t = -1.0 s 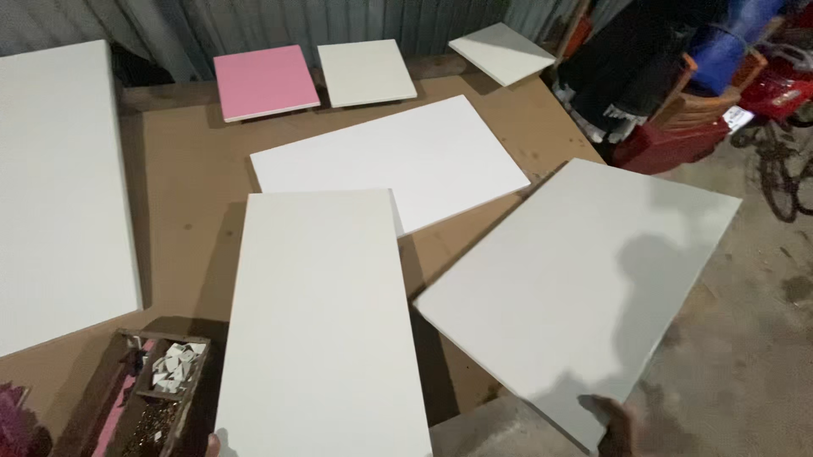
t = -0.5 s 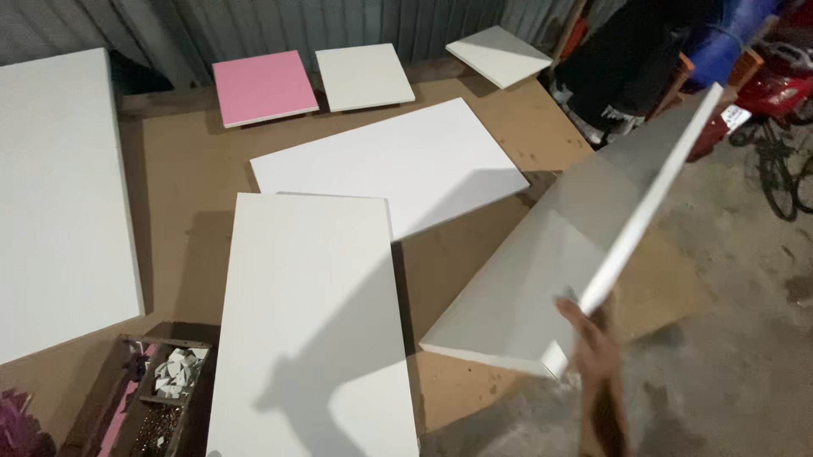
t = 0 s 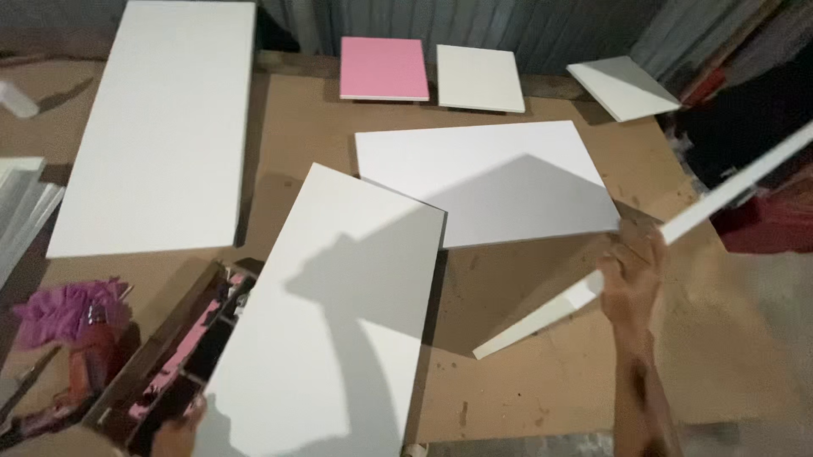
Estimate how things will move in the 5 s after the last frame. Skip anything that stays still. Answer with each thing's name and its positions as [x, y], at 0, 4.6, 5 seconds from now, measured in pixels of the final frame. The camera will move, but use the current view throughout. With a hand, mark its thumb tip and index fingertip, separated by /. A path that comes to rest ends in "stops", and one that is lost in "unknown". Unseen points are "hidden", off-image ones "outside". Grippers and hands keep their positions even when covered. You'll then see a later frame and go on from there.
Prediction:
white rectangular panel: [661, 236] [568, 210] [568, 210]
white rectangular panel: [324, 324] [396, 450] outside
right hand: [606, 257]/[602, 273] outside/[441, 415] outside

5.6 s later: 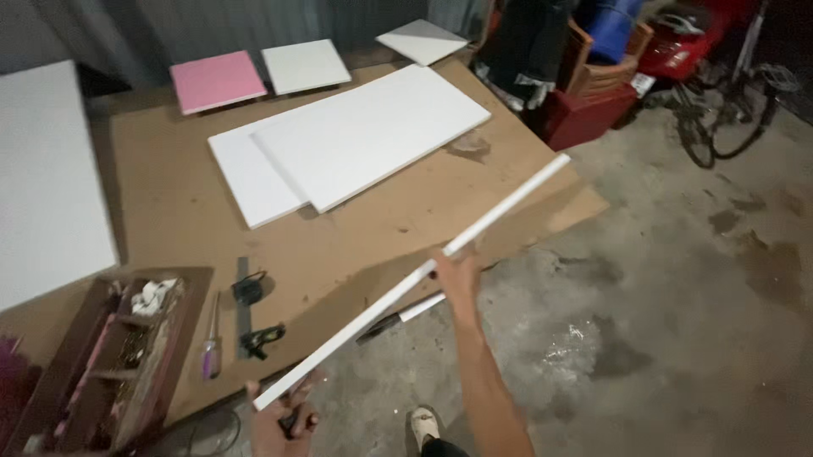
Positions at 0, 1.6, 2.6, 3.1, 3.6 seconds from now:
white rectangular panel: [413, 279] [441, 214] [449, 240] [441, 241] [435, 241]
left hand: [258, 392]/[301, 386] [394, 305]/[366, 314] [370, 313]/[345, 303] [345, 354]/[354, 364] outside
right hand: [437, 258]/[464, 244] [447, 270]/[425, 277] [482, 302]/[488, 301] unknown

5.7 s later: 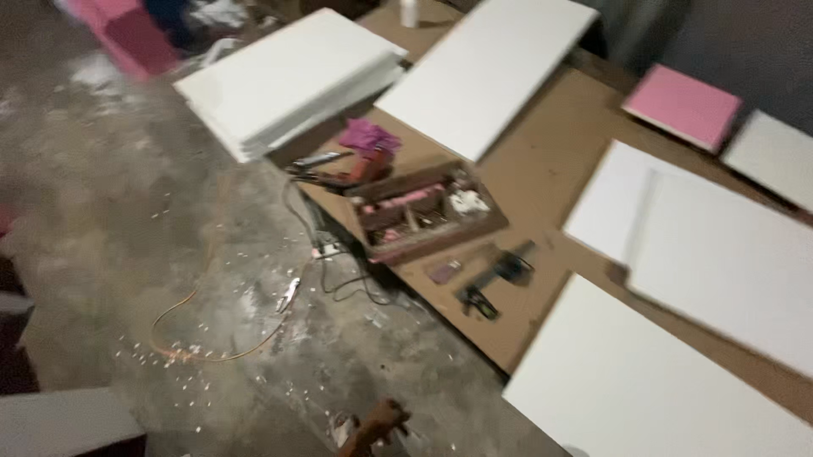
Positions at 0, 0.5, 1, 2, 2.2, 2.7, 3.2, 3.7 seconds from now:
white hollow-core PVC panel: [286, 76] [286, 76] [286, 76] [271, 77] [270, 91] [273, 80] [280, 81] [289, 84]
left hand: [416, 416]/[405, 414] [214, 389]/[218, 397] [180, 269]/[180, 271] [168, 78]/[166, 82] [165, 95]/[159, 97] [168, 83]/[170, 87] [169, 83]/[173, 83] [180, 83]/[188, 80]

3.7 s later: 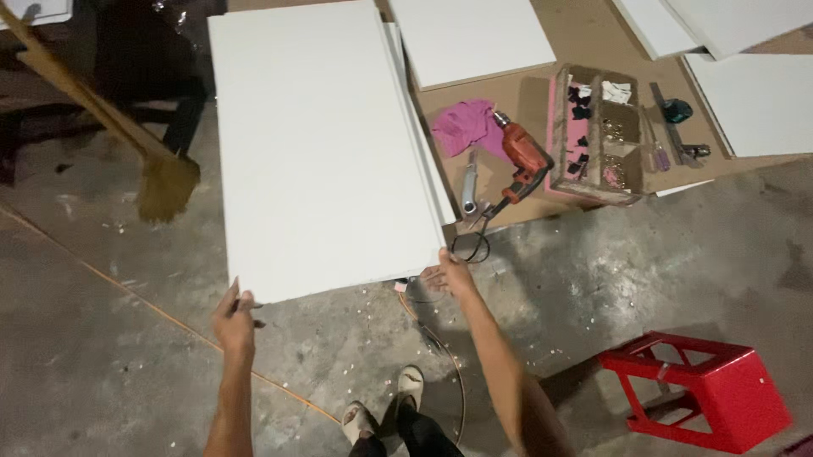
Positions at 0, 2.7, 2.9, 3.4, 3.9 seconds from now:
silver metal pliers: [429, 340] [464, 298] [475, 275] [488, 231] [494, 208]
left hand: [250, 289]/[238, 276] [251, 312]/[259, 286] [257, 299]/[253, 281] [386, 272]/[382, 257] [385, 261]/[385, 249]
right hand: [438, 247]/[439, 258] [448, 328]/[444, 320] [453, 330]/[441, 322] [466, 313]/[472, 319] [463, 289]/[477, 294]

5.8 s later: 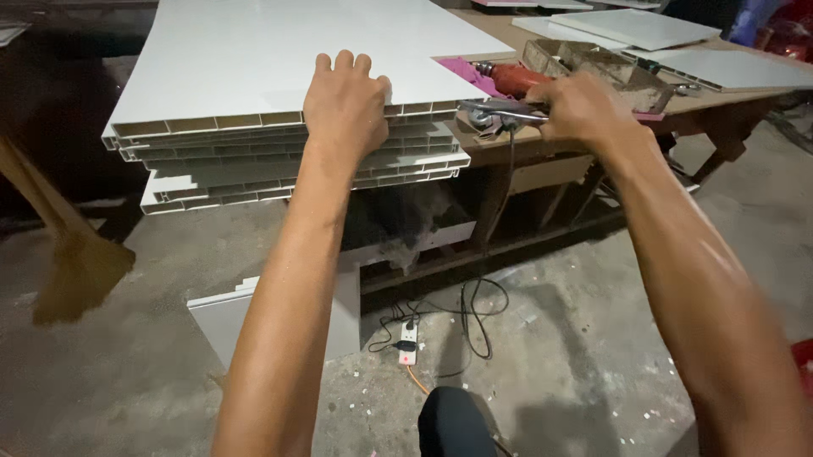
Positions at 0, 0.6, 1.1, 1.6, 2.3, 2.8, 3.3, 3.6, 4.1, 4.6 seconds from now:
silver metal pliers: [508, 110] [487, 122] [475, 139] [487, 237] [506, 136] [506, 132] [499, 124] [487, 122] [509, 117] [464, 115]
right hand: [552, 138]/[529, 113] [534, 145]/[542, 168] [531, 137]/[542, 168] [494, 259]/[535, 261] [542, 177]/[556, 168] [552, 173]/[556, 163] [544, 169]/[544, 164] [537, 156]/[532, 154] [555, 139]/[531, 118] [508, 166]/[506, 173]

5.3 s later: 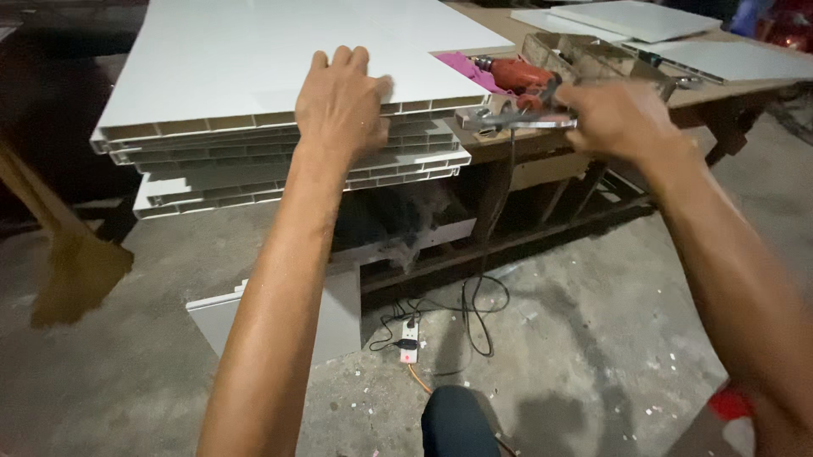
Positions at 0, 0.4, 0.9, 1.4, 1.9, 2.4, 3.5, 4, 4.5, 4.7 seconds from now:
white hollow-core PVC panel: [286, 53] [298, 51] [300, 48] [311, 48] [309, 52] [309, 52] [330, 61] [330, 49] stops
silver metal pliers: [523, 122] [489, 250] [479, 197] [468, 152] [462, 145] [445, 144] [427, 338] [441, 153] [426, 148] [410, 136]
left hand: [392, 127]/[385, 100] [269, 137]/[262, 108] [257, 135]/[244, 108] [339, 150]/[314, 112] [126, 22]/[176, 30] [136, 68]/[119, 43] [327, 198]/[361, 134] [361, 141]/[361, 98] [350, 125]/[357, 106] [345, 127]/[352, 110]
right hand: [576, 137]/[573, 131] [513, 269]/[535, 261] [504, 226]/[528, 217] [495, 195]/[519, 185] [481, 188]/[515, 179] [467, 185]/[501, 178] [430, 363]/[443, 362] [459, 214]/[477, 188] [442, 195]/[458, 183] [438, 193]/[447, 159]

